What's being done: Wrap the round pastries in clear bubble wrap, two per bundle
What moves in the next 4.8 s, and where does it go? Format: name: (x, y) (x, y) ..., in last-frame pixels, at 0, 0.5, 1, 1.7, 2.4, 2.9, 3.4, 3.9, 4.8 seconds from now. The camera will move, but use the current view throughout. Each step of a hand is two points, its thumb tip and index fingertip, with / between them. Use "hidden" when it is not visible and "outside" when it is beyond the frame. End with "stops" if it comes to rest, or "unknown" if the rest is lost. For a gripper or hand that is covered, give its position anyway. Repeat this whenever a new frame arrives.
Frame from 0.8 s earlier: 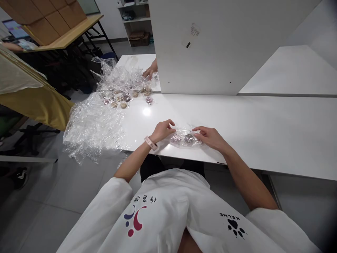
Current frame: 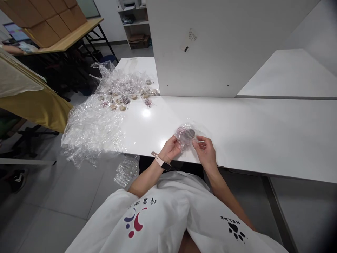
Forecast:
clear bubble wrap sheet: (187, 136) (201, 136) (250, 105) (251, 111) (251, 111) (251, 111) hidden hidden hidden
pair of purple round pastries: (186, 134) (201, 133) (250, 103) (251, 111) (251, 111) (251, 111) hidden hidden hidden
clear bubble wrap sheet: hidden hidden hidden hidden (151, 109) (177, 136) (183, 136) (177, 137) (175, 143)
purple round pastry: (148, 103) (148, 103) hidden hidden hidden (181, 136) (182, 140) (174, 147) (170, 155)
golden round pastry: hidden hidden hidden hidden (175, 142) (186, 135) (191, 138) (191, 138) (182, 155)
left hand: (182, 133)/(186, 132) (192, 139)/(190, 136) (155, 104)/(146, 96) (175, 140)/(174, 126) (176, 145)/(174, 138) (190, 135)/(184, 126) (189, 162)/(194, 148) (167, 148)/(167, 149) (166, 159)/(174, 148)
right hand: (193, 141)/(196, 137) (205, 135)/(202, 131) (247, 105)/(266, 102) (228, 115)/(233, 105) (170, 111)/(166, 112) (198, 155)/(193, 147) (220, 155)/(209, 146) (198, 139)/(196, 142) (188, 165)/(180, 152)

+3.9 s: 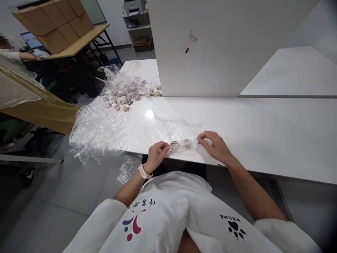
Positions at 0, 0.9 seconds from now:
purple round pastry: (175, 146) (171, 154)
golden round pastry: (187, 144) (183, 154)
left hand: (169, 146)/(168, 148) (167, 158)/(175, 147)
right hand: (198, 138)/(197, 141) (189, 163)/(182, 151)

